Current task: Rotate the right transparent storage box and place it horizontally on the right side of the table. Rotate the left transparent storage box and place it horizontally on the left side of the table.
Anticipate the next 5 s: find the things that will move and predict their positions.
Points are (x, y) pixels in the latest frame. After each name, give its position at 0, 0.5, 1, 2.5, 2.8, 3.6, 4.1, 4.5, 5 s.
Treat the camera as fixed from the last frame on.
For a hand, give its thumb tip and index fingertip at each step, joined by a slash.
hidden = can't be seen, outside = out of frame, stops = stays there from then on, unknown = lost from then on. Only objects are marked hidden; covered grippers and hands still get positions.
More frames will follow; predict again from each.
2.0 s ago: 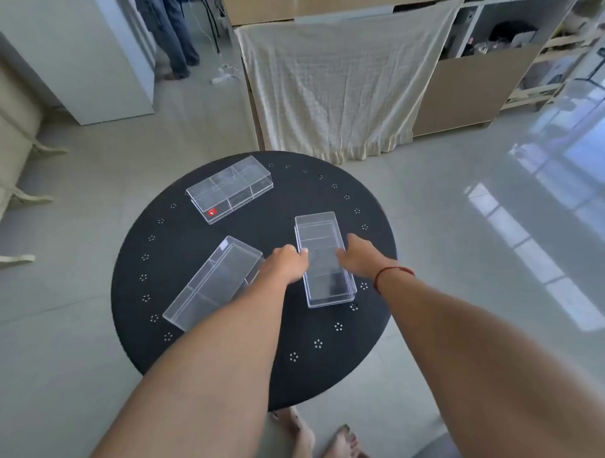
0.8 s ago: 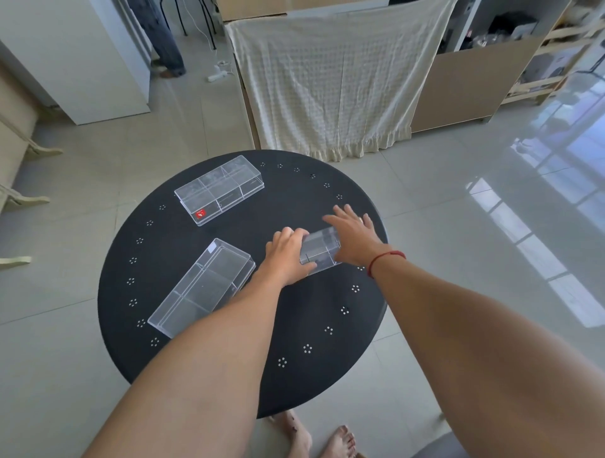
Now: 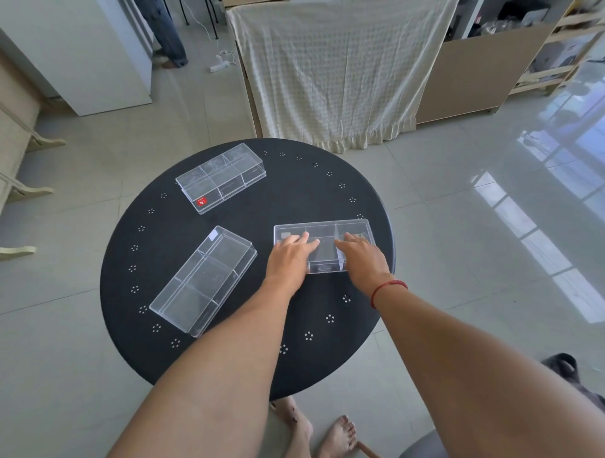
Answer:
clear plastic storage box: (203, 280) (203, 280) (206, 277) (195, 243) (196, 245) (214, 267) (217, 278) (221, 278) (223, 284)
left hand: (303, 262)/(316, 232) (271, 252)/(260, 224) (197, 283)/(171, 264) (147, 236)/(130, 215) (178, 245)/(152, 226) (187, 267)/(169, 262) (188, 283)/(177, 266) (196, 270)/(189, 260) (184, 191)/(174, 191)
right hand: (353, 262)/(339, 242) (310, 249)/(309, 232) (224, 264)/(228, 240) (208, 217)/(249, 209) (213, 231)/(230, 213) (227, 258)/(238, 249) (238, 277)/(239, 263) (235, 268)/(235, 251) (219, 197)/(227, 185)

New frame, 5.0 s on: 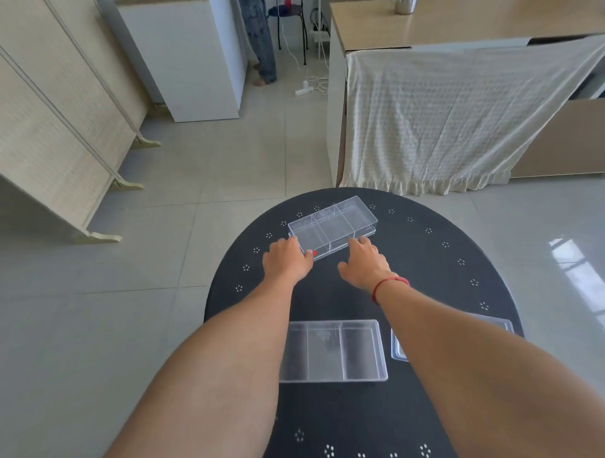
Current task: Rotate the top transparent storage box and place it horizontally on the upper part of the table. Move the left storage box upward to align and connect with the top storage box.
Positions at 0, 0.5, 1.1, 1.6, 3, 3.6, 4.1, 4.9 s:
clear plastic storage box: (325, 351) (325, 351) (325, 351) (325, 351) (325, 351) (325, 351) (325, 346) (313, 293)
clear plastic storage box: (332, 228) (332, 225) (329, 245) (335, 246) (320, 216) (319, 211) stops
left hand: (308, 248)/(293, 244) (307, 230)/(302, 225) (305, 231)/(286, 232) (305, 209)/(291, 218) (306, 211)/(292, 201) (304, 225)/(287, 211) (302, 329)/(277, 305) (289, 295)/(262, 273)
right hand: (343, 264)/(349, 249) (335, 247)/(335, 235) (341, 234)/(378, 239) (368, 217)/(384, 235) (343, 216)/(347, 204) (343, 234)/(352, 224) (353, 343)/(366, 324) (337, 307)/(359, 290)

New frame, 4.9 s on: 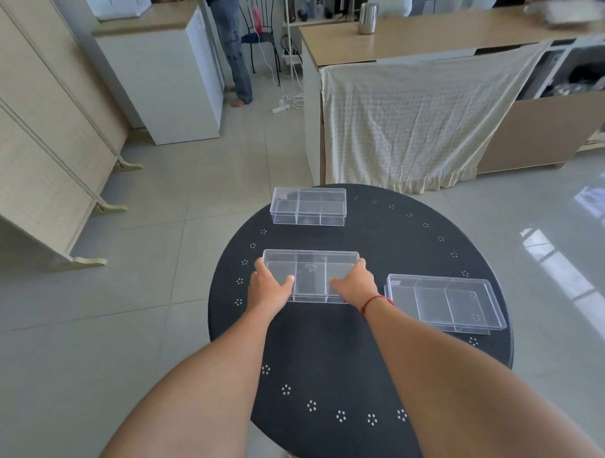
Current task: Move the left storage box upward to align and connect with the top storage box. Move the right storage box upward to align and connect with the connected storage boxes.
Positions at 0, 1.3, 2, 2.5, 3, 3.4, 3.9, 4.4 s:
clear plastic storage box: (444, 303) (444, 303) (444, 303) (444, 303) (440, 303) (432, 305) (345, 294) (308, 295)
clear plastic storage box: (311, 276) (307, 239) (308, 235) stops
left hand: (290, 275)/(262, 258) (292, 237)/(289, 228) (293, 233)/(290, 225) (315, 233)/(308, 224) (414, 275)/(394, 266) (414, 289)/(382, 271) (328, 282)/(301, 272) (299, 301)/(267, 272)
right hand: (335, 282)/(353, 267) (323, 243)/(323, 235) (324, 237)/(323, 228) (347, 237)/(353, 228) (467, 284)/(477, 273) (465, 303)/(470, 289) (377, 295)/(385, 283) (327, 302)/(344, 282)

